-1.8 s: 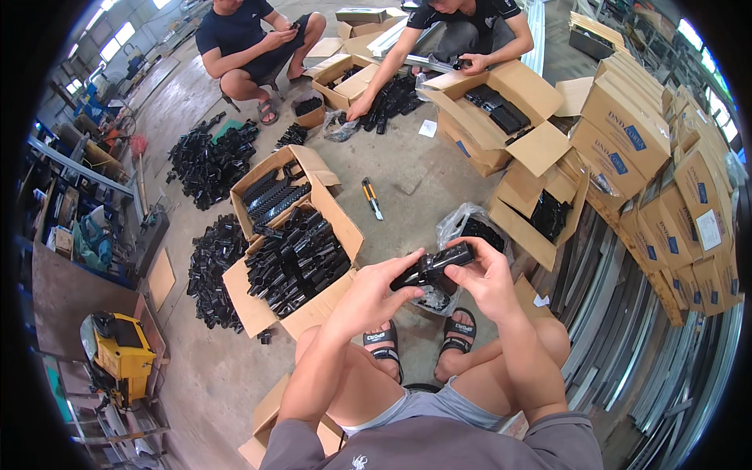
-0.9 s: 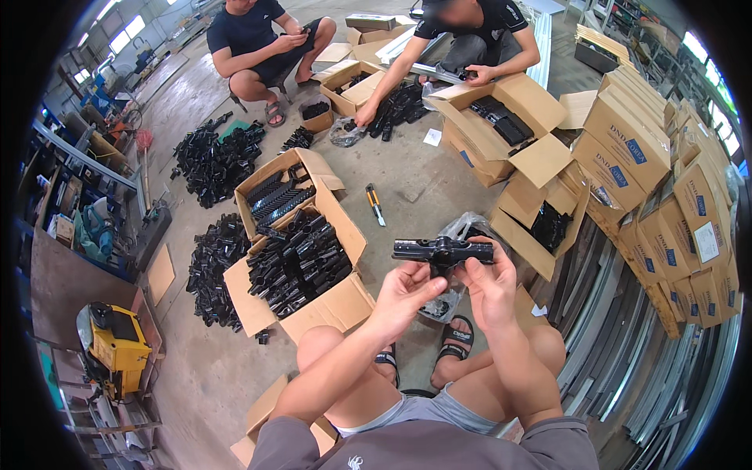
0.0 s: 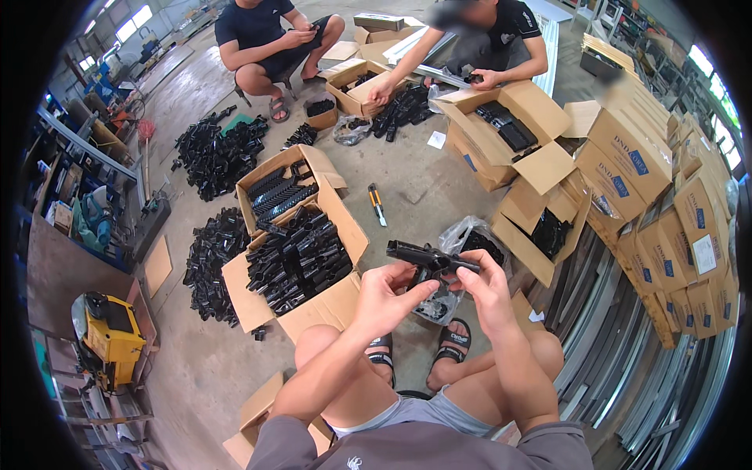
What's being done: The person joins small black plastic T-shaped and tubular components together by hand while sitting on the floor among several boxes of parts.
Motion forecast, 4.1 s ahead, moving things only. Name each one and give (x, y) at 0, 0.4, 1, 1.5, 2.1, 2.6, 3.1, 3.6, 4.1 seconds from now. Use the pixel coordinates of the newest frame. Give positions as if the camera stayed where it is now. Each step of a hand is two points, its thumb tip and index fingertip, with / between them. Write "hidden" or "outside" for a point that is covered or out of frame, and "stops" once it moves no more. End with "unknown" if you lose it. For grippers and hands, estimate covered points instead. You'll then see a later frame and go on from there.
black T-shaped pipe connector: (432, 262) (433, 281) (435, 279) (429, 269) (437, 265) (434, 274) stops
left hand: (435, 285)/(431, 266) (432, 309)/(428, 289) (423, 300)/(416, 277) (422, 288)/(417, 275) (428, 266)/(432, 265) (423, 268)/(427, 267) (418, 270)/(421, 268) (421, 273)/(423, 269) (423, 275)/(422, 269)
right hand: (461, 270)/(458, 258) (441, 290)/(438, 277) (439, 283)/(436, 272) (434, 274)/(430, 273) (453, 263)/(451, 259) (446, 265)/(447, 263) (445, 267)/(444, 265) (447, 266)/(443, 267) (452, 268)/(449, 267)

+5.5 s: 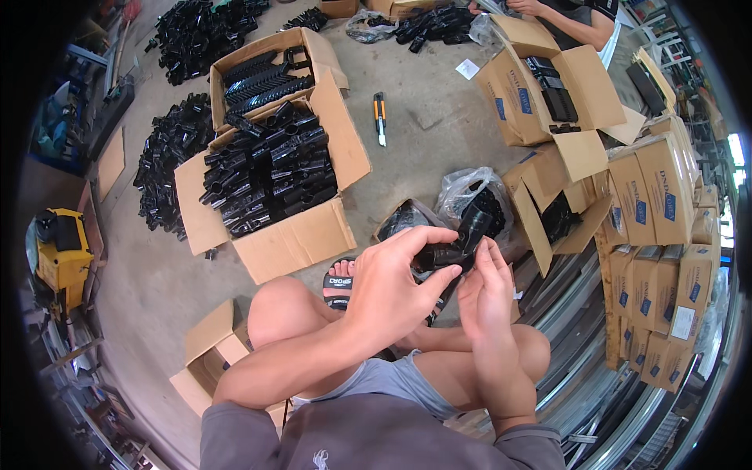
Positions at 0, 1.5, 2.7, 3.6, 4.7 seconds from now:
black T-shaped pipe connector: (458, 249) (420, 211) (380, 161) stops
left hand: (451, 273)/(447, 238) (422, 212)/(406, 166) (368, 171)/(365, 146) (414, 205)/(417, 177) (428, 230)/(427, 196)
right hand: (487, 244)/(476, 235) (424, 197)/(421, 204) (558, 174)/(556, 184) (550, 228)/(558, 226) (553, 227)/(556, 228)

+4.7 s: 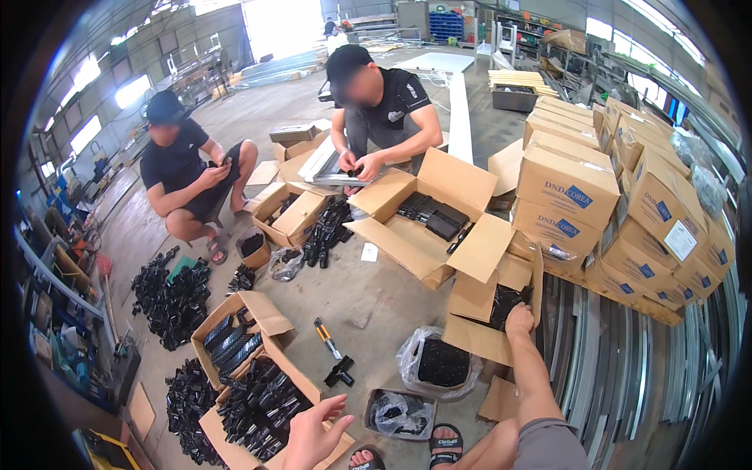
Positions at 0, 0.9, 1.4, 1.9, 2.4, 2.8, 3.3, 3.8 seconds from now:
black T-shaped pipe connector: (524, 297) (377, 429) (347, 407) (348, 414) (368, 416) (368, 418) (366, 422) (309, 395)
left hand: (353, 419)/(343, 398) (390, 447)/(393, 424) (349, 412)/(356, 399) (342, 420)/(344, 398) (373, 436)/(374, 414) (373, 438)/(375, 417) (373, 441)/(374, 421) (318, 408)/(319, 394)
right hand: (517, 311)/(521, 309) (374, 430)/(379, 420) (377, 423)/(368, 417) (372, 420)/(378, 383) (389, 416)/(394, 409) (389, 418)/(393, 412) (390, 419)/(394, 413) (452, 367)/(453, 364)

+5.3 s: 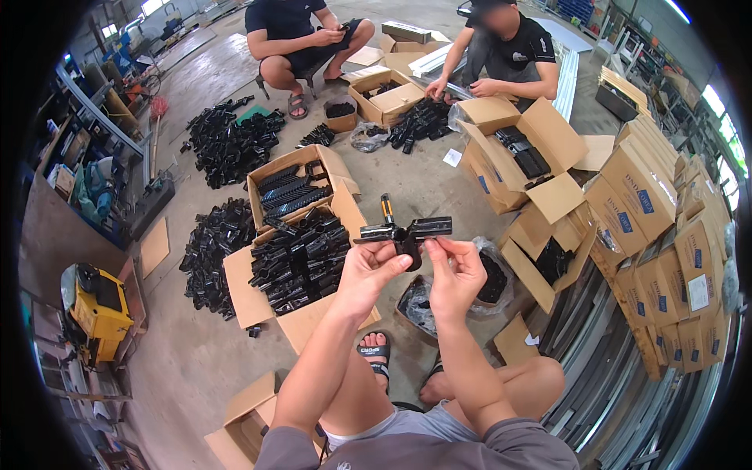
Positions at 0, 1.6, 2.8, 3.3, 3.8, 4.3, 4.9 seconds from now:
black T-shaped pipe connector: (405, 236) (428, 246) (438, 252) (436, 249) (442, 246) (435, 244) (432, 243)
left hand: (409, 259)/(410, 241) (428, 269)/(424, 250) (425, 255)/(430, 248) (423, 251)/(435, 244) (420, 250)/(437, 240) (415, 248)/(426, 234) (414, 252)/(424, 237)
right hand: (429, 242)/(437, 240) (447, 251)/(440, 241) (437, 260)/(434, 252) (451, 254)/(453, 245) stops

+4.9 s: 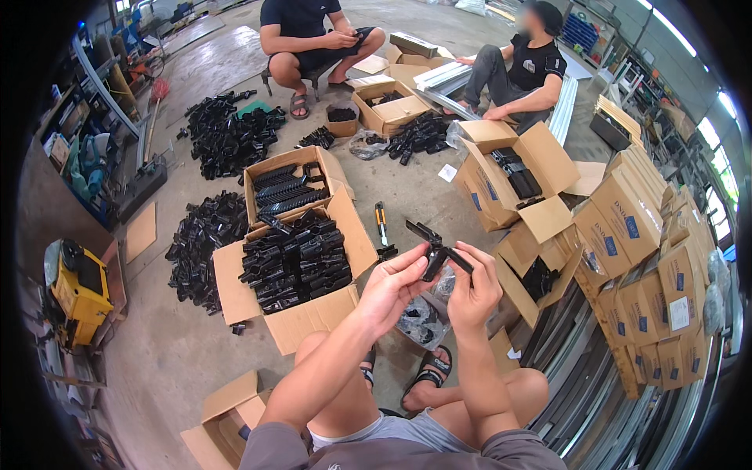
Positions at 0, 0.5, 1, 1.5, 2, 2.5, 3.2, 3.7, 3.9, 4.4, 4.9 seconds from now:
black T-shaped pipe connector: (436, 251) (426, 250) (409, 234) stops
left hand: (418, 258)/(426, 245) (408, 255)/(411, 241) (396, 243)/(396, 232) (401, 239)/(401, 229) (397, 243)/(398, 229) (398, 246)/(393, 227) (404, 249)/(394, 227) stops
right hand: (457, 261)/(459, 250) (461, 259)/(476, 237) (416, 332)/(413, 329) (425, 317)/(428, 313) (430, 253)/(434, 241) (420, 243)/(422, 233) (422, 244)/(424, 236) (424, 243)/(425, 235) (424, 244)/(424, 236) (426, 250)/(425, 241) (427, 250)/(427, 239)

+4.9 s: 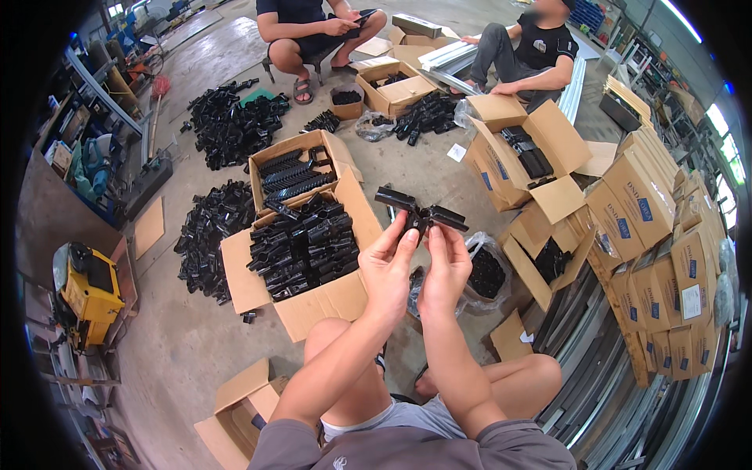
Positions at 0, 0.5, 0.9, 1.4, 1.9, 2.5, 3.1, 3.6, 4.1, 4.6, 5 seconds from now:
black T-shaped pipe connector: (421, 215) (424, 214) (422, 214) (422, 214) (423, 216) (423, 216) (417, 216) (409, 226) (405, 224) (419, 224) (414, 233)
left hand: (416, 233)/(404, 212) (418, 234)/(406, 211) (417, 234)/(405, 211) (417, 235)/(406, 212) (418, 234)/(406, 213) (416, 235)/(405, 213) (409, 234)/(401, 212) (386, 235)/(397, 218) (402, 230)/(397, 214) (413, 222)/(414, 219) (399, 214)/(411, 226)
right hand: (437, 231)/(437, 220) (439, 231)/(438, 221) (435, 232)/(435, 222) (433, 231)/(433, 222) (435, 233)/(435, 223) (435, 232)/(435, 224) (435, 232)/(435, 223) (489, 180)/(487, 177) (555, 184)/(557, 185) (530, 185)/(531, 186) (531, 186)/(530, 185)

